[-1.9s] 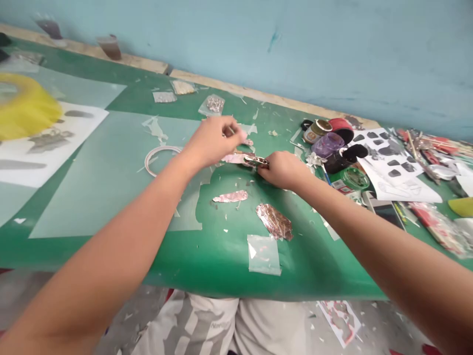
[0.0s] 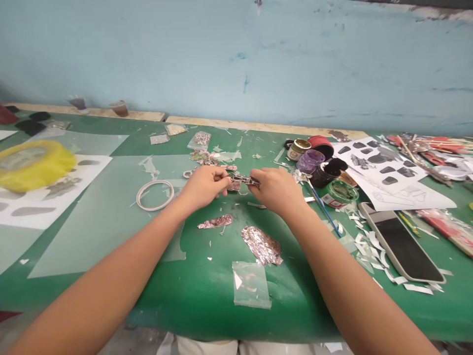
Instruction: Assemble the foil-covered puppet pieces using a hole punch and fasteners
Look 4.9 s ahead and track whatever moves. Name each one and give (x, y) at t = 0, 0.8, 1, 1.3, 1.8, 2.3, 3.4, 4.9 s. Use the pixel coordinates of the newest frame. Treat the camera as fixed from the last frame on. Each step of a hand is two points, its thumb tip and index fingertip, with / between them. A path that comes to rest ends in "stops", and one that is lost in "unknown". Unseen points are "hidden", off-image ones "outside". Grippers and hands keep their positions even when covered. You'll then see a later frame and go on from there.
metal hole punch pliers: (247, 181) (264, 181) stops
foil-covered jointed puppet: (219, 168) (217, 174) (219, 176) (220, 177) (221, 176) (219, 175) (220, 168) (208, 152)
narrow foil-covered puppet limb: (216, 222) (216, 222) (212, 228) (221, 217) (232, 207) (237, 210) stops
left hand: (230, 181)/(226, 190) (225, 158)/(213, 166) (225, 159)/(213, 167) (226, 161)/(215, 168) (232, 172)/(224, 176) (211, 156)/(211, 164) (221, 176)/(212, 184) (238, 178)/(233, 183)
right hand: (255, 184)/(255, 187) (221, 221)/(223, 210) (218, 232)/(221, 224) (231, 217)/(228, 216) (234, 198)/(239, 198) (243, 179)/(251, 185) (235, 182)/(242, 177) (241, 176)/(246, 169)

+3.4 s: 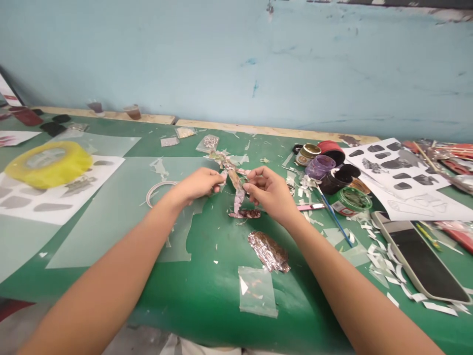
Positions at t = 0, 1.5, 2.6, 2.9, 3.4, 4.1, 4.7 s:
foil-covered jointed puppet: (228, 172) (218, 156) (218, 158) (218, 158) (219, 158) (197, 145) (173, 138)
left hand: (229, 180)/(220, 187) (246, 181)/(241, 186) (245, 179)/(242, 187) (244, 181)/(242, 189) (247, 181)/(242, 189) (226, 155)/(223, 164) (198, 140)/(200, 150)
right hand: (243, 185)/(250, 181) (250, 180)/(255, 173) (249, 179)/(246, 180) (248, 180)/(248, 182) (248, 178)/(249, 183) (253, 174)/(251, 172) (218, 174)/(214, 178)

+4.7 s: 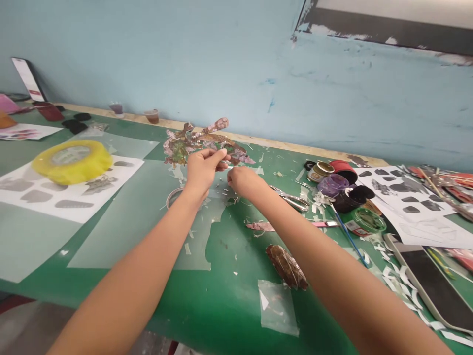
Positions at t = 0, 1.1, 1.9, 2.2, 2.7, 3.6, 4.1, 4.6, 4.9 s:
foil-covered jointed puppet: (203, 146) (209, 149) (236, 164) stops
left hand: (227, 150)/(226, 159) (234, 160)/(231, 169) (256, 184)/(249, 193) (256, 181)/(249, 189) (256, 181)/(250, 190) stops
right hand: (235, 183)/(230, 186) (253, 200)/(250, 203) (269, 182)/(270, 185) (262, 186)/(264, 186) (263, 182)/(262, 183) (270, 179)/(271, 181) (265, 186)/(266, 185) stops

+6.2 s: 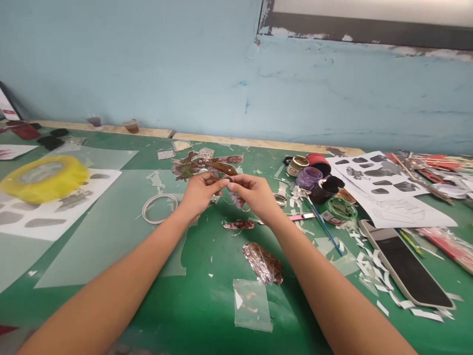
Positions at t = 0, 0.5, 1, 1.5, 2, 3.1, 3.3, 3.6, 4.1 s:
left hand: (235, 182)/(218, 187) (235, 183)/(222, 185) (225, 177)/(222, 180) (218, 174)/(219, 176) (223, 176)/(221, 179) (223, 183)/(217, 179) (223, 182)/(218, 180) (223, 182)/(218, 180) (227, 177)/(219, 174)
right hand: (228, 184)/(228, 184) (226, 183)/(230, 184) (235, 176)/(230, 172) (227, 183)/(223, 180) (229, 185)/(222, 189) (229, 188)/(221, 192) (231, 187)/(222, 191) (230, 186)/(222, 190) (228, 181)/(226, 181)

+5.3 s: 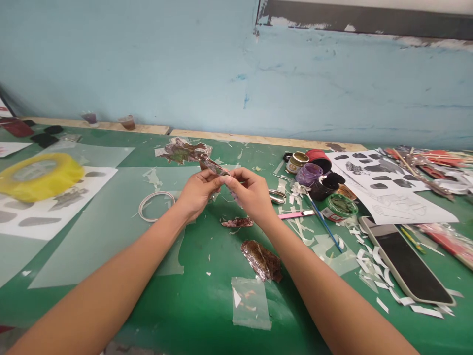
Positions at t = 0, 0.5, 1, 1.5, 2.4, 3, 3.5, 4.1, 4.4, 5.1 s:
foil-covered jointed puppet: (197, 158) (201, 155) (214, 165) (214, 173) (211, 173) (212, 173) (208, 171) (211, 170) (212, 170) (208, 170)
left hand: (231, 177)/(226, 175) (235, 179)/(222, 187) (235, 179)/(227, 185) (232, 181)/(228, 181) (232, 183)/(229, 178) (231, 180)/(226, 179) (229, 180)/(223, 174) (233, 181)/(229, 184) (233, 182)/(228, 182) (235, 183)/(230, 180)

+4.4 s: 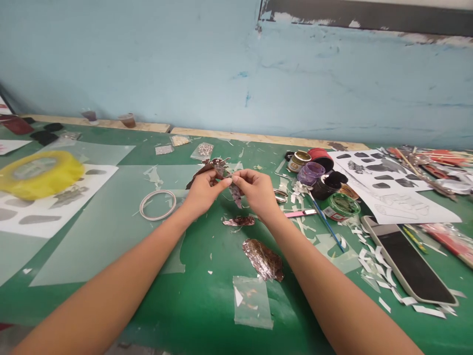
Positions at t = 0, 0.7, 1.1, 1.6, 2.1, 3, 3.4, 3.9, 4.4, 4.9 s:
foil-covered jointed puppet: (213, 169) (209, 168) (209, 168) (208, 169) (220, 175) (223, 170) (234, 169) (231, 175) (236, 168) (237, 175)
left hand: (234, 181)/(229, 181) (236, 181)/(231, 178) (236, 180)/(230, 181) (234, 179)/(225, 184) (235, 194)/(234, 197) (224, 168)/(215, 169) (233, 179)/(227, 176) (230, 172)/(230, 174) (236, 180)/(230, 176) (239, 189)/(231, 183)
right hand: (232, 176)/(232, 181) (231, 181)/(230, 174) (232, 179)/(233, 173) (231, 181)/(231, 174) (231, 178)/(233, 175) (238, 176)/(239, 177) (250, 164)/(262, 167) (242, 174)/(250, 176) (252, 165)/(258, 154) (257, 166)/(265, 148)

